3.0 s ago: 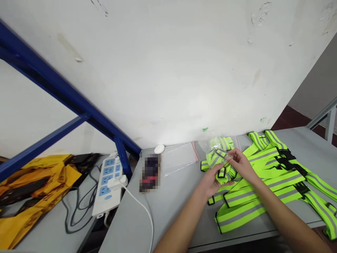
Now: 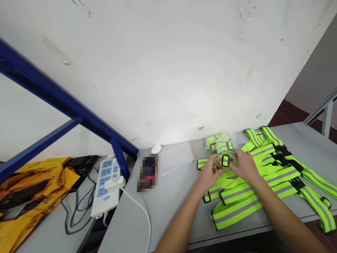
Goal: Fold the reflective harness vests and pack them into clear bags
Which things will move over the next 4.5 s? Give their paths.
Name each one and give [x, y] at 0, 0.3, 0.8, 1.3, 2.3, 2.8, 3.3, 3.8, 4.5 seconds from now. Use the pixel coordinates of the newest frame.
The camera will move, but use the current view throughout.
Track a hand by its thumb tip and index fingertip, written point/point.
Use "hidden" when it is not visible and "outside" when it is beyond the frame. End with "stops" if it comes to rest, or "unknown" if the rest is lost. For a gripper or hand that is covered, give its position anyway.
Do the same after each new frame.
folded neon reflective harness vest: [225, 155] [227, 156] [228, 154] [232, 146] [220, 162] [220, 167] [222, 166] [236, 156] [249, 166]
clear zip bag with red seal: [224, 149] [225, 150] [227, 150] [230, 144] [219, 160] [219, 164] [221, 165] [236, 154] [248, 164]
left hand: [225, 169]/[220, 155] [224, 169]/[224, 162] [222, 165]/[223, 163] [235, 164]/[237, 155] [227, 180]/[231, 163] [220, 183]/[218, 169] [224, 185]/[224, 186] [235, 158]/[239, 168] [259, 177]/[236, 149]
right hand: [231, 160]/[234, 159] [236, 160]/[233, 149] [230, 166]/[233, 149] [244, 152]/[243, 145] [242, 174]/[233, 172] [228, 186]/[223, 173] [236, 174]/[238, 173] [247, 154]/[252, 151] [256, 163]/[255, 163]

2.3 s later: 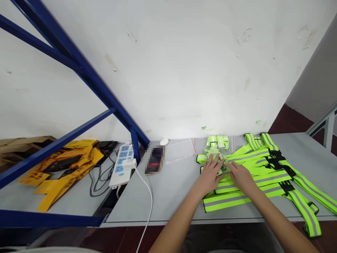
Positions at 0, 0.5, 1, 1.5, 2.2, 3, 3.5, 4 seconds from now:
folded neon reflective harness vest: [215, 157] [215, 161] [216, 161] [228, 151] [237, 161] [228, 173] [223, 175] [221, 171]
clear zip bag with red seal: [215, 155] [214, 159] [216, 160] [228, 149] [237, 159] [229, 172] [225, 173] [224, 170]
left hand: [219, 174]/[225, 159] [213, 176]/[213, 164] [216, 177]/[216, 178] [226, 153]/[228, 161] [247, 172]/[229, 146] [228, 188]/[226, 158] [227, 184]/[227, 159] [228, 179]/[222, 156]
right hand: [234, 170]/[226, 167] [219, 178]/[216, 166] [228, 169]/[230, 169] [238, 151]/[242, 149] [242, 157]/[242, 158] [236, 167]/[232, 171] [223, 170]/[232, 174] [230, 168]/[231, 172]

